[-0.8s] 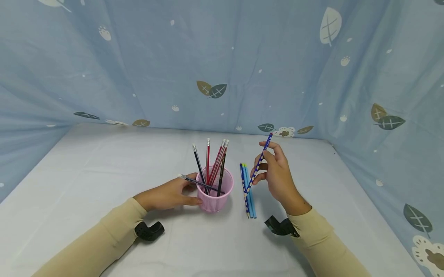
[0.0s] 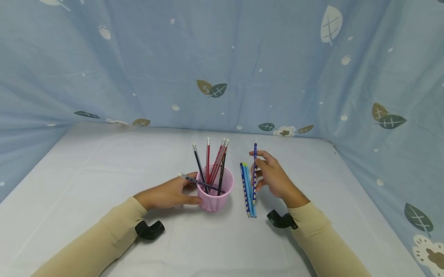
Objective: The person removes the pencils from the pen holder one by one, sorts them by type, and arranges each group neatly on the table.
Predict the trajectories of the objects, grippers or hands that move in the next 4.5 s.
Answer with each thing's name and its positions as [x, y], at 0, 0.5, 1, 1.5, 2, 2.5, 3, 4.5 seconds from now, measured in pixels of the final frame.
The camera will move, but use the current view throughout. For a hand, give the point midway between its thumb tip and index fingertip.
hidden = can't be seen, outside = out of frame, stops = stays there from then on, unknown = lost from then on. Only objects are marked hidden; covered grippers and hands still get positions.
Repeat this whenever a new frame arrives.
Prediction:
dark blue dotted pencil: [255, 173] [254, 178] [252, 184] [253, 187] [253, 189] [253, 189] [252, 189] [251, 192]
right hand: [251, 156] [250, 163] [248, 170] [247, 173] [247, 175] [247, 175] [246, 175] [238, 168]

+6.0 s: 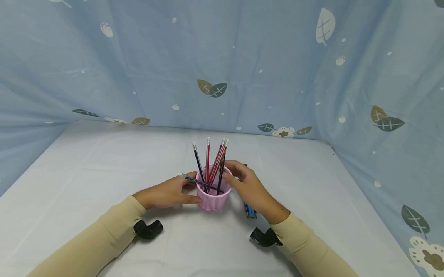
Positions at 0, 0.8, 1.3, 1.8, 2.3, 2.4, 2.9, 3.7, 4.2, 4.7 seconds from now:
black pencil with gold end: [221, 172] [226, 172] [235, 167] [257, 153] [263, 154] [262, 155] [258, 160] [254, 181] [254, 186] [254, 188]
right hand: [219, 169] [222, 174] [233, 165] [257, 151] [264, 144] [263, 144] [257, 148] [250, 173] stops

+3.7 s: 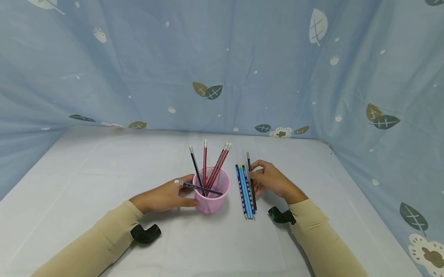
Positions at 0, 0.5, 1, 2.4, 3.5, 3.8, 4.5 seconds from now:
black pencil with gold end: [252, 182] [252, 187] [252, 189] [252, 191] [244, 172] stops
right hand: [247, 174] [246, 179] [246, 177] [244, 178] [226, 164] [216, 175] [213, 180]

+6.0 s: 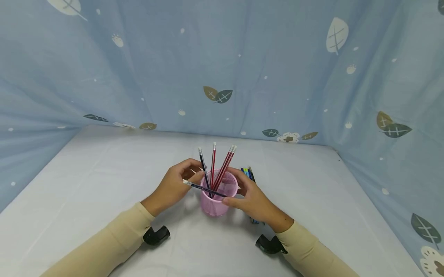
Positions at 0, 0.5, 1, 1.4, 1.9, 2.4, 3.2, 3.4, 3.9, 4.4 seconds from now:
navy striped pencil with white eraser: [205, 172] [205, 172] [203, 169] [199, 165] [189, 158] [165, 143] [183, 174] [184, 178] [186, 181] [186, 187]
left hand: [203, 172] [204, 175] [203, 172] [197, 163] [183, 149] [156, 134] [185, 159] [187, 162] [187, 167] [188, 172]

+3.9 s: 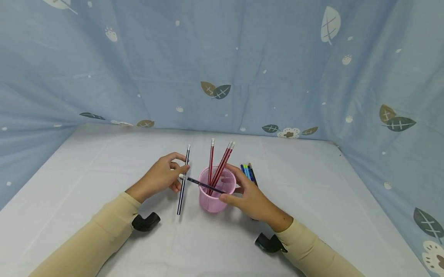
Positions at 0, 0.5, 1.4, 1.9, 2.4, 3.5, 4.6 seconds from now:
navy striped pencil with white eraser: [184, 179] [184, 185] [181, 192] [181, 193] [179, 194] stops
left hand: [185, 165] [186, 170] [184, 178] [183, 178] [182, 178] [195, 180] [201, 186]

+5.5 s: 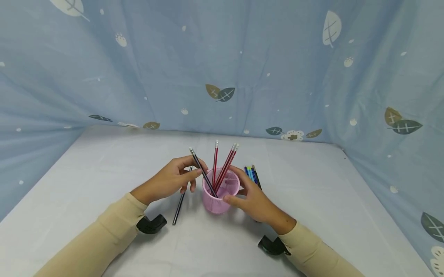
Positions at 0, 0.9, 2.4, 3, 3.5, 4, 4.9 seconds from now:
navy striped pencil with white eraser: [203, 172] [195, 162] [179, 157] [178, 162] [179, 175] [179, 184] [179, 192]
left hand: [202, 171] [192, 154] [175, 141] [180, 148] [184, 161] [183, 172] [184, 178]

